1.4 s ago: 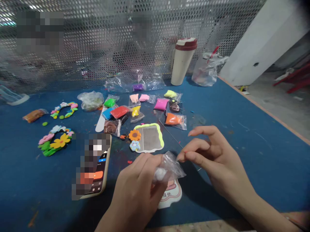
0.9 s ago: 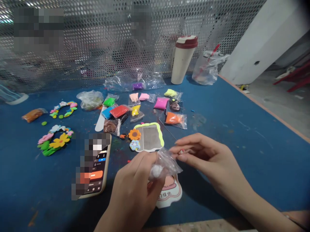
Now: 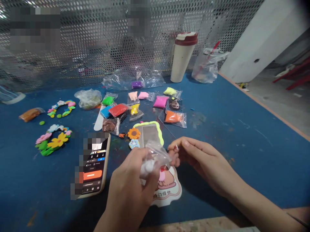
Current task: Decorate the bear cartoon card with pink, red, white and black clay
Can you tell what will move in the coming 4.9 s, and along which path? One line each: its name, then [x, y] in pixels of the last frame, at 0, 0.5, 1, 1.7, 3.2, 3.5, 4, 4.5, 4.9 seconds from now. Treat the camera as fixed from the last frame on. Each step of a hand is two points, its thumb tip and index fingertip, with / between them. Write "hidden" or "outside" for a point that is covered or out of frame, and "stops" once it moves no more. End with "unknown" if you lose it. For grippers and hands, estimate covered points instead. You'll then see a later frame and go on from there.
small clear bag of white clay: [154, 161] [160, 168] [171, 188] [167, 183] [145, 107] stops
small pinkish-red clay piece: [176, 149] [183, 143] [195, 148] [198, 135] hidden hidden hidden [168, 170] [169, 170]
left hand: [153, 161]/[154, 159] [175, 175]/[169, 160] [161, 176]/[168, 188] [161, 175]/[167, 174] [162, 142]/[165, 133] [173, 172]/[178, 165] [164, 162]/[168, 179] [165, 163]/[169, 190] [166, 165]/[166, 177]
right hand: [179, 140]/[172, 153] [172, 160]/[175, 144] [178, 165]/[184, 147] [178, 165]/[187, 134] [189, 153]/[178, 154] [178, 166]/[160, 172] [189, 150]/[172, 151] [175, 171]/[167, 169] [180, 173]/[171, 158]

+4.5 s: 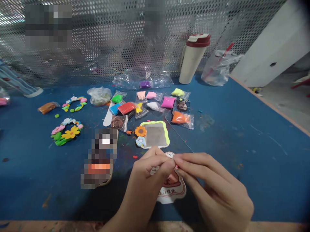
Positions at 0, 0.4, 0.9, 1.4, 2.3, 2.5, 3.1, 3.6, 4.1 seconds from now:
left hand: [173, 160]/[176, 186] [173, 162]/[173, 174] [179, 163]/[178, 176] [173, 160]/[171, 145] [176, 168]/[188, 159] [178, 172]/[189, 159] [158, 175]/[172, 161] [159, 173]/[173, 164] [163, 176]/[174, 170]
right hand: [182, 169]/[175, 165] [187, 171]/[179, 154] [186, 174]/[179, 163] [183, 171]/[175, 168] [186, 162]/[186, 163] [187, 160]/[180, 160] [192, 152]/[192, 170] [185, 153]/[175, 160] [183, 175]/[167, 174]

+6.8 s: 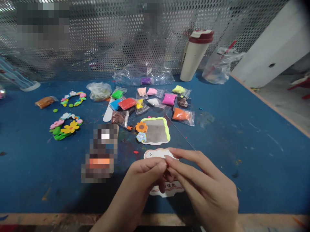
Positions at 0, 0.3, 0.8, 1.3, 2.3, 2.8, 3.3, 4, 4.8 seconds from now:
small pinkish-red clay piece: hidden [174, 175] [180, 172] [187, 189] hidden hidden hidden hidden hidden
left hand: [169, 162]/[172, 185] [173, 172]/[179, 193] [180, 167]/[181, 189] [191, 189]/[189, 189] [173, 162]/[171, 170] [178, 158]/[180, 170] [165, 146]/[166, 160] [173, 158]/[157, 137] [168, 158]/[178, 170]
right hand: [176, 167]/[165, 161] [185, 177]/[172, 175] [180, 172]/[170, 162] [177, 187]/[173, 190] [187, 155]/[185, 156] [179, 165]/[169, 158] [197, 156]/[192, 147] [190, 156]/[186, 155] [177, 163]/[168, 160]

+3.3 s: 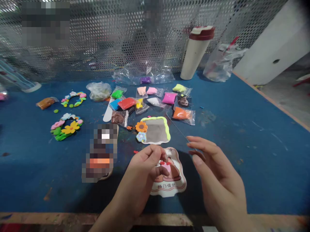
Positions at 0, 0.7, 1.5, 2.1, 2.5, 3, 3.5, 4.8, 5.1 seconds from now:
small pinkish-red clay piece: hidden hidden hidden [189, 155] hidden hidden hidden [171, 161] [170, 162]
left hand: [165, 146]/[166, 160] [172, 158]/[156, 137] [168, 159]/[178, 171] [154, 156]/[159, 148] [151, 157]/[157, 151] [167, 166]/[175, 154] [171, 170]/[178, 174] [170, 163]/[171, 166] [173, 167]/[171, 169]
right hand: [197, 156]/[192, 147] [191, 156]/[186, 155] [176, 164]/[168, 161] [195, 156]/[202, 150] [185, 157]/[187, 156] [181, 155]/[181, 145] [188, 169]/[183, 148] [190, 152]/[185, 143] [190, 152]/[184, 147]

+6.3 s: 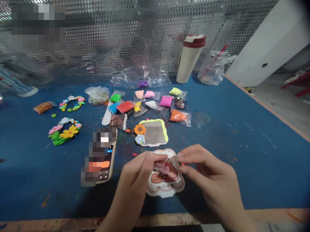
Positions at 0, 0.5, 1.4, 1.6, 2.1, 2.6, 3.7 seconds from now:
small pinkish-red clay piece: [183, 165] [186, 165] [180, 163] [178, 158] [169, 168] hidden [184, 161]
left hand: [153, 155]/[170, 164] [140, 155]/[153, 167] [143, 155]/[157, 168] [141, 156]/[157, 169] [163, 167]/[170, 164] [164, 171]/[174, 162] [146, 183]/[156, 181]
right hand: [178, 165]/[178, 166] [177, 166]/[182, 168] [179, 159]/[174, 172] [180, 153]/[171, 166] [179, 162]/[172, 178] [170, 170]/[165, 174] [183, 158]/[183, 160]

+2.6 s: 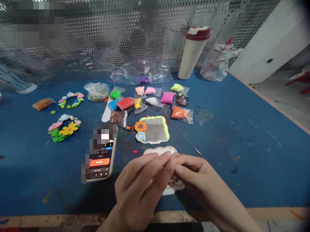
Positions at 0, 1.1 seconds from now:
left hand: [165, 168]/[175, 160] [147, 180]/[156, 179]
right hand: [171, 168]/[166, 172] [185, 155]/[185, 158]

